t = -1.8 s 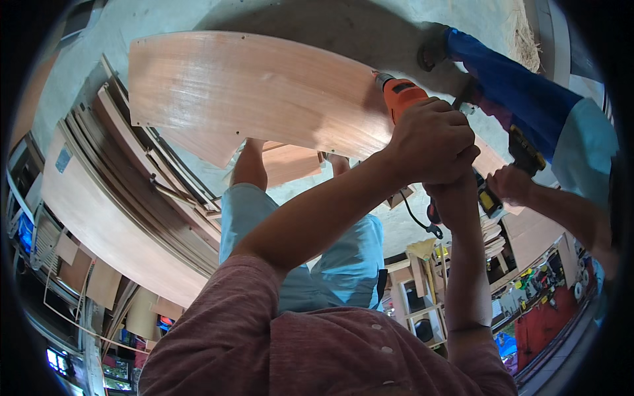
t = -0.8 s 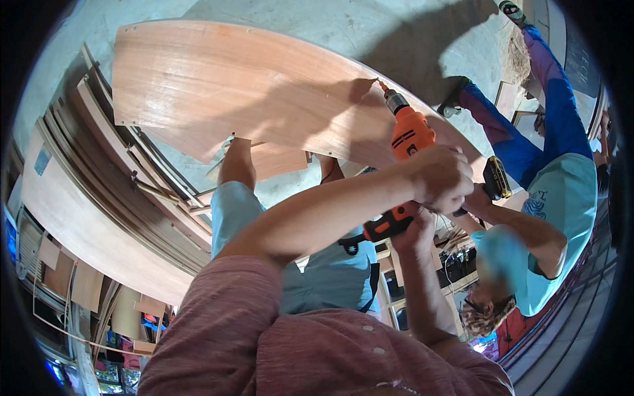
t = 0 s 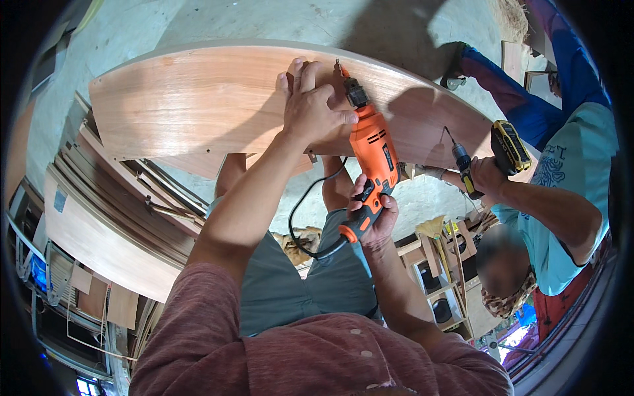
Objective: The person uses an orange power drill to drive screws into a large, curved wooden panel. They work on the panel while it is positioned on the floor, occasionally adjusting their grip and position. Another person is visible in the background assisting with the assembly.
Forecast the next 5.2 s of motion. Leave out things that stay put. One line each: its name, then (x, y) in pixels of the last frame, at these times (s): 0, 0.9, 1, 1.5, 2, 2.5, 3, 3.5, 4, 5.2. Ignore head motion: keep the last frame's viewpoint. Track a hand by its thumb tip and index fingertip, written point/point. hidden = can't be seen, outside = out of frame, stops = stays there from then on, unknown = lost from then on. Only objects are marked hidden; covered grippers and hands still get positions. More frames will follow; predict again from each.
orange power drill: (373, 147) (378, 145) (375, 144) (373, 142) (374, 141) (375, 141) (374, 141) (373, 142) (378, 140) (374, 79)
left hand: (354, 119)/(330, 98) (346, 121)/(336, 98) (342, 118)/(335, 98) (337, 114)/(336, 99) (347, 119)/(334, 98) (346, 118)/(334, 99) (347, 119)/(334, 101) (346, 118)/(336, 100) (351, 117)/(343, 95) (461, 113)/(447, 97)
right hand: (386, 200)/(368, 168) (368, 209)/(389, 175) (367, 209)/(390, 171) (368, 208)/(390, 167) (370, 207)/(390, 166) (374, 205)/(395, 162) (374, 205)/(393, 163) (371, 206)/(397, 163) (376, 207)/(399, 163) (444, 147)/(441, 96)

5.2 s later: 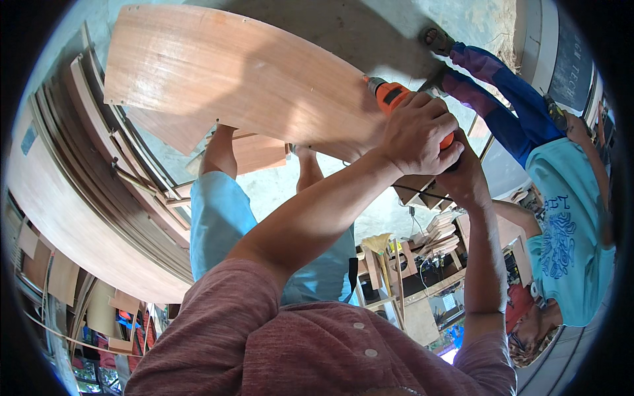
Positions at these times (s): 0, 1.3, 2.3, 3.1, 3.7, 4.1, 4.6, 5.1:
orange power drill: (398, 103) (393, 100) (392, 100) (431, 132) (437, 206) (451, 213) (444, 211) (435, 228)
left hand: (456, 144)/(449, 131) (448, 145)/(442, 130) (448, 146)/(443, 132) (478, 196)/(476, 185) (336, 82)/(316, 49) (385, 134)/(407, 113) (258, 38)/(216, 27) (252, 235)/(229, 223)
right hand: (434, 164)/(440, 128) (415, 170)/(433, 119) (416, 164)/(429, 121) (441, 209)/(457, 182) (422, 245)/(424, 224) (440, 252)/(437, 226) (436, 250)/(435, 226) (431, 260)/(435, 240)

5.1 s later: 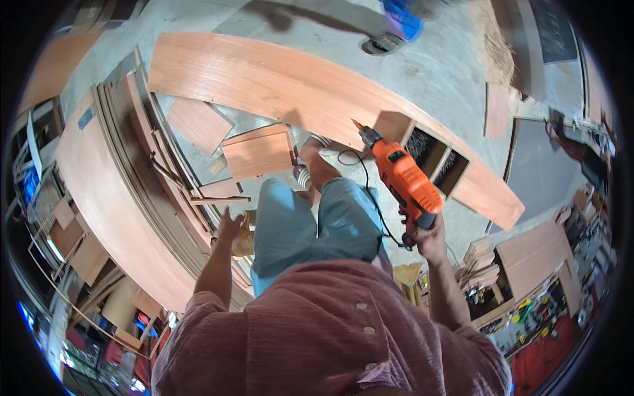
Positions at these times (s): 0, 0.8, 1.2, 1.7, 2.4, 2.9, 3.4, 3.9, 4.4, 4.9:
orange power drill: (405, 178) (441, 211) (409, 189) (393, 176) (403, 170) (391, 153) (378, 134) (375, 133) (377, 132) (391, 129)
left hand: (242, 214)/(226, 203) (287, 210)/(288, 206) (396, 190)/(408, 196) (394, 170)/(395, 176) (348, 174)/(348, 152) (366, 135)/(351, 121) (357, 118)/(349, 113) (358, 116)/(349, 113) (361, 116)/(351, 112) (376, 109)/(354, 103)
right hand: (408, 221)/(413, 199) (426, 252)/(440, 227) (398, 233)/(423, 204) (372, 217)/(407, 189) (382, 209)/(387, 192) (374, 190)/(383, 173) (365, 172)/(391, 145) (363, 171)/(387, 145) (366, 170)/(390, 142) (373, 162)/(385, 145)

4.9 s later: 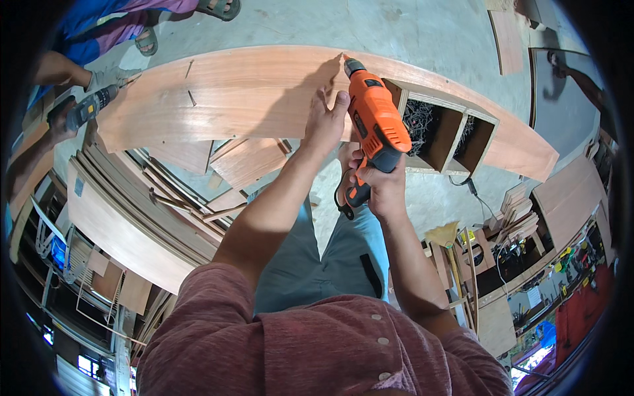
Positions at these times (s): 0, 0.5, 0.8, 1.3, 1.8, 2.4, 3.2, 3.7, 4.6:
orange power drill: (376, 114) (370, 71) (369, 63) (367, 60) (361, 125) (345, 130) (345, 130) (364, 88) (356, 59)
left hand: (347, 92)/(322, 86) (443, 77)/(430, 82) (432, 48)/(424, 57) (436, 60)/(425, 60) (353, 112)/(358, 103) (336, 123)/(350, 113) (337, 122)/(350, 114) (419, 139)/(414, 129) (418, 64)/(415, 64)
right hand: (360, 170)/(373, 138) (419, 143)/(413, 127) (437, 118)/(426, 94) (444, 119)/(426, 94) (355, 177)/(381, 134) (340, 175)/(366, 141) (341, 175)/(366, 140) (392, 165)/(392, 139) (424, 116)/(416, 93)

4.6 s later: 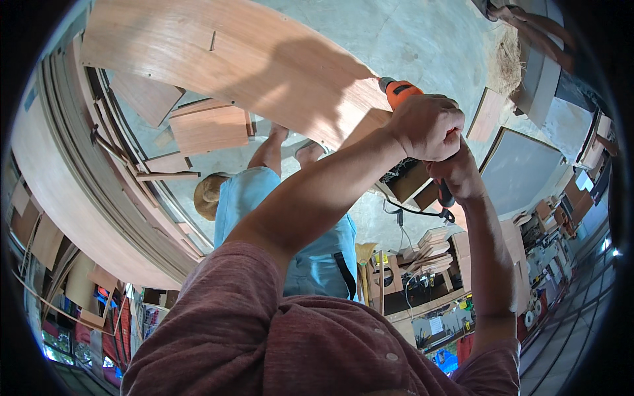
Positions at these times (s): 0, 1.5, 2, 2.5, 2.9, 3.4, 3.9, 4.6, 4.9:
orange power drill: (406, 99) (409, 100) (465, 190) (451, 241) (436, 241) (435, 233) (429, 215) (416, 183) (412, 183)
wooden two-compartment screw box: (406, 173) (406, 173) (406, 173) (385, 147) (356, 130) (265, 84) (225, 72) (280, 94) (280, 94)
left hand: (453, 132)/(451, 131) (463, 137)/(461, 137) (486, 266)/(491, 257) (364, 132)/(351, 115) (316, 116)/(310, 107) (212, 69)/(214, 67) (171, 49)/(166, 48) (407, 173)/(396, 127) (404, 175)/(393, 129)
right hand: (434, 167)/(435, 148) (439, 171)/(440, 153) (449, 250)/(461, 226) (436, 271)/(437, 247) (424, 267)/(424, 246) (424, 262)/(421, 239) (409, 246)/(414, 222) (393, 210)/(415, 192) (391, 210)/(417, 195)

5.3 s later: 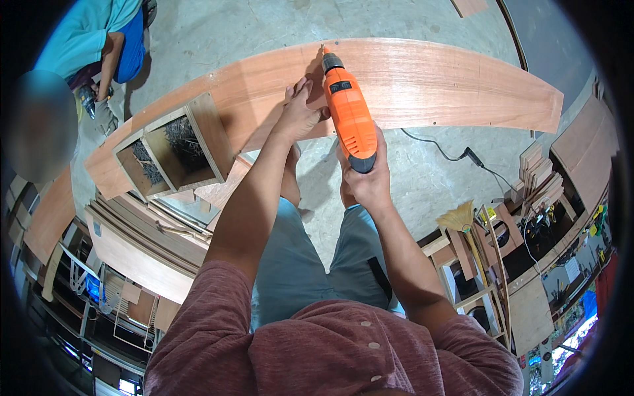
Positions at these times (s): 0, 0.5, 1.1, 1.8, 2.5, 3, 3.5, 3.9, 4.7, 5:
orange power drill: (351, 114) (350, 114) (348, 113) (350, 113) (353, 58) (331, 43) stops
left hand: (338, 115)/(308, 80) (338, 115)/(309, 81) (338, 114)/(309, 81) (339, 114)/(310, 79) (432, 84)/(425, 66) (391, 19)/(389, 23) (394, 18)/(390, 23) (386, 20)/(384, 22) stops
right hand: (351, 165)/(373, 122) (350, 166)/(372, 122) (349, 166)/(371, 122) (351, 165)/(371, 122) (415, 124)/(403, 96) (414, 80)/(409, 64) (410, 80)/(406, 64) (409, 74)/(405, 59) (405, 74)/(400, 58) (403, 77)/(400, 64)

